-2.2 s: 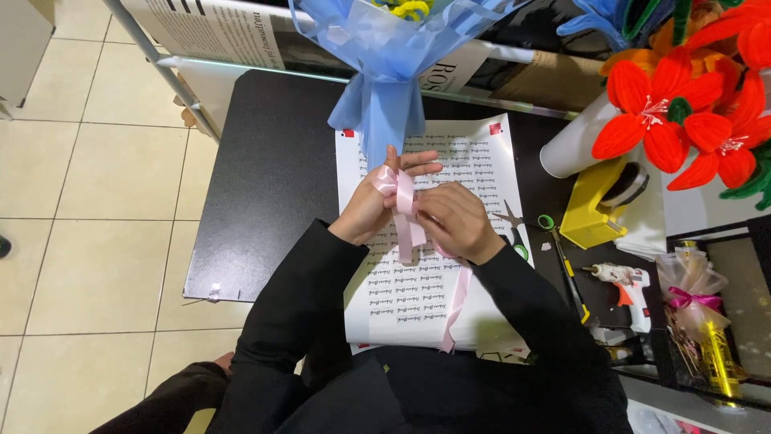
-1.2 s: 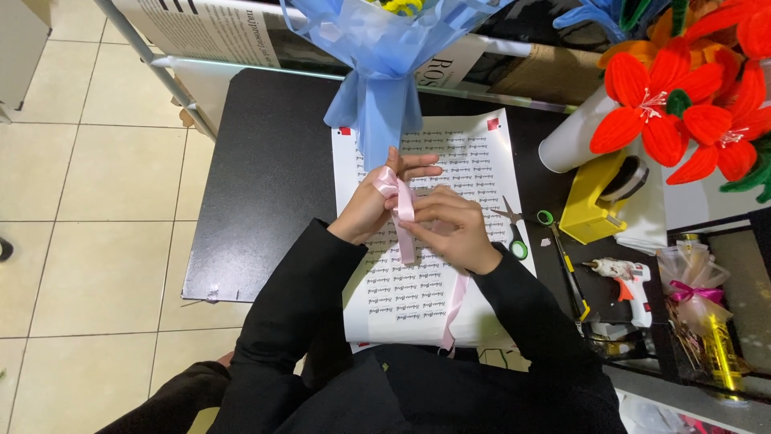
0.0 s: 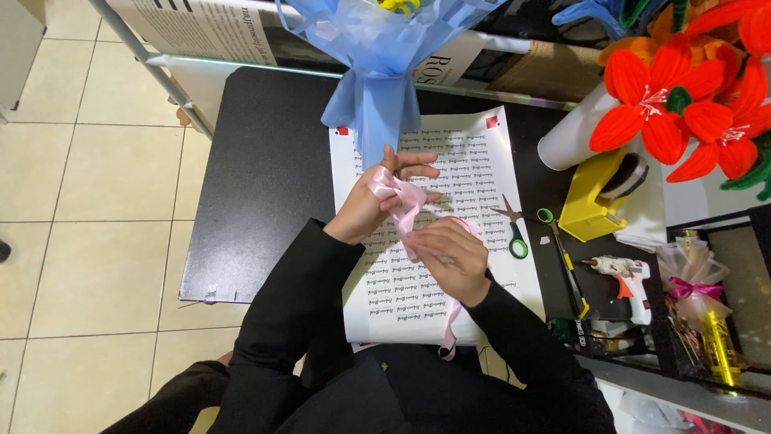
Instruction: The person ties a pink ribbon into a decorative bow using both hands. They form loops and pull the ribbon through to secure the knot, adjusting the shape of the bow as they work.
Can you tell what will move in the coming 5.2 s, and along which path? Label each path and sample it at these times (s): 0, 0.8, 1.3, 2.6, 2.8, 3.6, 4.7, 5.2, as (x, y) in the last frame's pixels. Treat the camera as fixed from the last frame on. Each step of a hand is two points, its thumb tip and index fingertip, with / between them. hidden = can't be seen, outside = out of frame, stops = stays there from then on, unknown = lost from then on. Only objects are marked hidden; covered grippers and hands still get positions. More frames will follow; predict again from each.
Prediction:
pink satin ribbon piece: (401, 199) (397, 197) (397, 205) (397, 210) (397, 212) (390, 198) (392, 198) (395, 222)
left hand: (388, 142)/(438, 158) (386, 144)/(426, 165) (402, 161)/(434, 185) (401, 167)/(428, 187) (397, 166)/(425, 187) (376, 149)/(400, 164) (377, 147)/(407, 161) (415, 198)/(420, 183)
right hand: (411, 242)/(405, 239) (435, 269)/(442, 259) (412, 218)/(387, 239) (388, 247)/(405, 225) (387, 239)/(388, 231) (387, 235)/(394, 242) (398, 243)/(401, 251) (392, 255)/(393, 250)

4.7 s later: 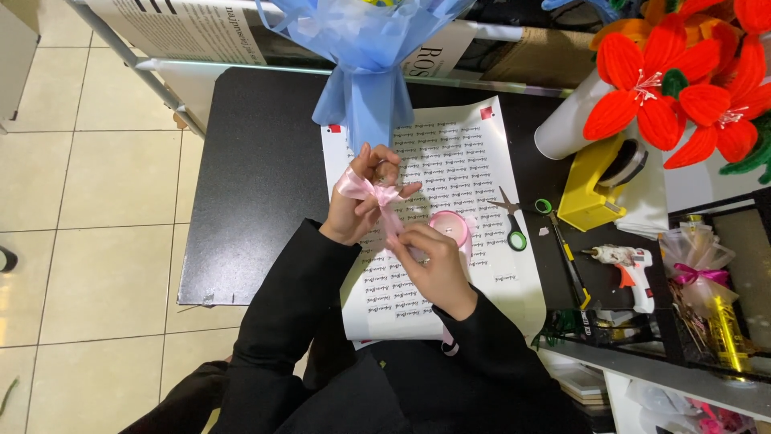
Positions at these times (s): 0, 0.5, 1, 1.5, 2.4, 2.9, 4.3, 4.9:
pink satin ribbon piece: (382, 198) (385, 222) (395, 237) (395, 253) (391, 232) (384, 245) stops
left hand: (365, 146)/(396, 160) (405, 196)/(410, 181) (400, 212)/(422, 214) (419, 232)/(444, 220) (394, 202)/(407, 206) (399, 229)/(407, 235) (406, 228)/(405, 211) (405, 213)/(411, 201)
right hand: (390, 242)/(393, 251) (384, 255)/(385, 250) (427, 234)/(425, 227) (410, 253)/(409, 253) (408, 245)/(411, 231) (405, 253)/(397, 231) (405, 237)/(401, 227) (399, 239)/(396, 232)

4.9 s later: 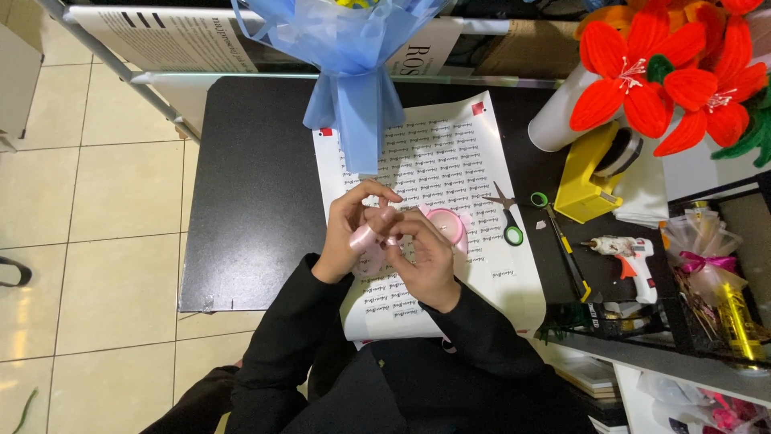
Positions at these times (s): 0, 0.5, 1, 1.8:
pink satin ribbon piece: (372, 241) (380, 236) (381, 226) (400, 224)
left hand: (392, 212)/(398, 200) (399, 214)/(391, 195) (380, 196)/(392, 200) (401, 226)/(398, 200)
right hand: (388, 239)/(384, 231) (397, 229)/(398, 224) (399, 225)/(399, 212) (421, 209)/(422, 198)

